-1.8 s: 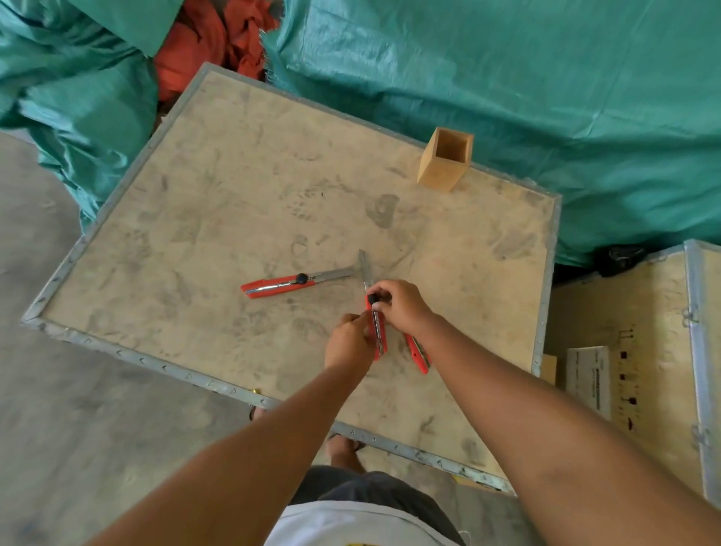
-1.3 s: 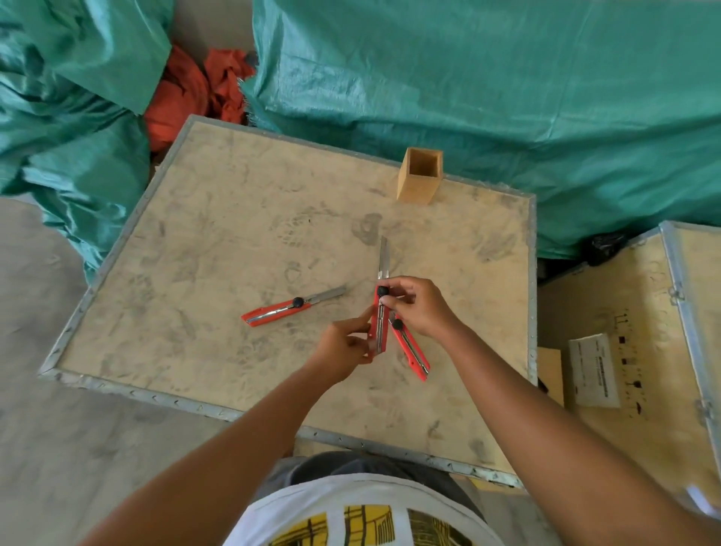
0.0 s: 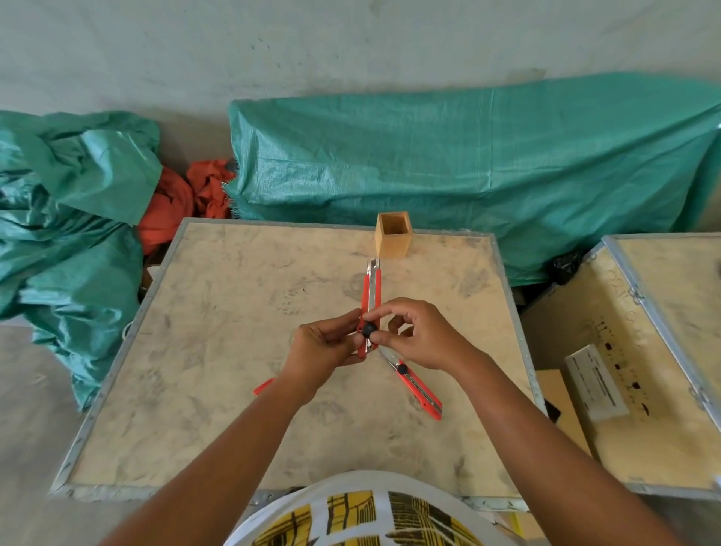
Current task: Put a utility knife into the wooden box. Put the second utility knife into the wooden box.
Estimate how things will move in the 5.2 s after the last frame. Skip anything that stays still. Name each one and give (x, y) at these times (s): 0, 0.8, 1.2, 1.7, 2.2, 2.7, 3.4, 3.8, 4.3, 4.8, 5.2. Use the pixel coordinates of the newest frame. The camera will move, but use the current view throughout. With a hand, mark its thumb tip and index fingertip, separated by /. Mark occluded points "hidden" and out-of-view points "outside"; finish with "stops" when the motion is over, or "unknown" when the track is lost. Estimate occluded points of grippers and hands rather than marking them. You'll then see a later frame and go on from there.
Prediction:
red utility knife: (370, 305) (396, 289) (410, 230) (406, 210) (402, 221) stops
red utility knife: (264, 386) (264, 386) (264, 386) (264, 386) (264, 386) (264, 386) (295, 384) (297, 381) (323, 331) (362, 305) (372, 299)
left hand: (358, 342)/(360, 315) (383, 318)/(390, 294) (394, 251)/(404, 235) (394, 234)/(380, 207) (393, 234)/(382, 208) (365, 291)/(357, 274) (274, 390)/(283, 378) (274, 394)/(289, 376) (306, 359)/(317, 318) (352, 345)/(362, 307) (364, 342)/(372, 300)
right hand: (371, 337)/(364, 319) (399, 291)/(393, 275) (415, 233)/(410, 217) (411, 212)/(408, 201) (412, 224)/(411, 212) (382, 308)/(378, 298) (304, 382)/(307, 364) (301, 363)/(302, 355) (325, 307)/(324, 291) (368, 336)/(360, 321) (369, 338)/(372, 319)

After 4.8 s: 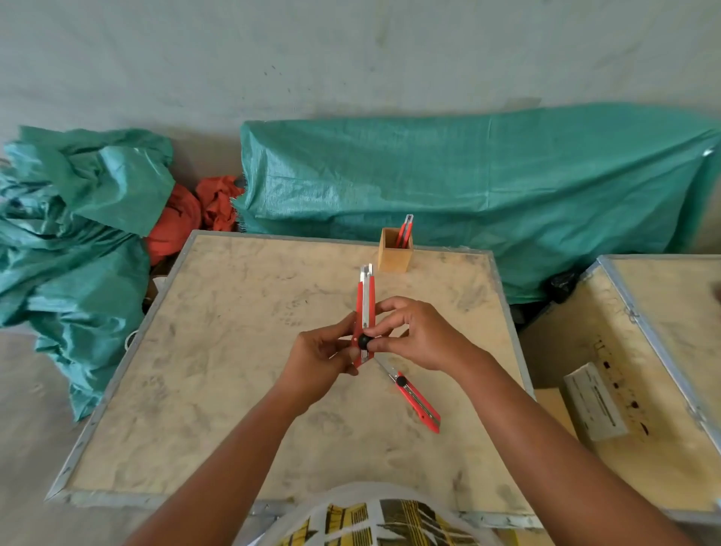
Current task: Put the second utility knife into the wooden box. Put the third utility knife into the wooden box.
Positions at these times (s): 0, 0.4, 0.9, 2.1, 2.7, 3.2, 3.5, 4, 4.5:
red utility knife: (364, 314) (374, 308) (379, 299) (414, 213) (396, 234) (406, 243) stops
left hand: (354, 352)/(364, 314) (366, 348)/(374, 307) (369, 335)/(378, 296) (397, 238)/(389, 218) (386, 246)/(388, 231) (385, 270)/(376, 254) (393, 327)/(380, 310) (413, 417)/(413, 408) (419, 417)/(429, 398)
right hand: (369, 343)/(362, 328) (370, 344)/(374, 326) (376, 329)/(374, 307) (419, 216)/(416, 206) (407, 231)/(401, 222) (425, 265)/(419, 252) (422, 331)/(414, 321) (421, 382)/(400, 378) (423, 389)/(406, 380)

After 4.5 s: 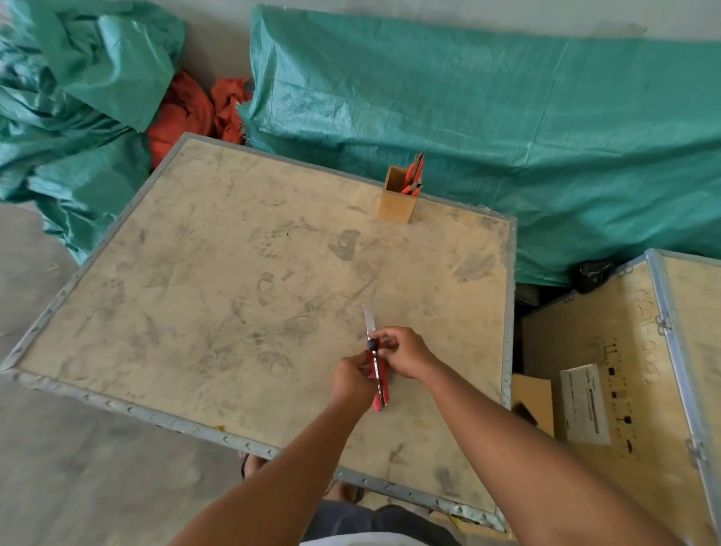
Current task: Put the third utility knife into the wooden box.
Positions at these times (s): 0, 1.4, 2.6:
red utility knife: (379, 375) (333, 257) (375, 239)
left hand: (370, 382)/(386, 365) (302, 292)/(314, 250) (348, 259)/(361, 232)
right hand: (386, 354)/(370, 340) (310, 292)/(309, 276) (377, 230)/(376, 204)

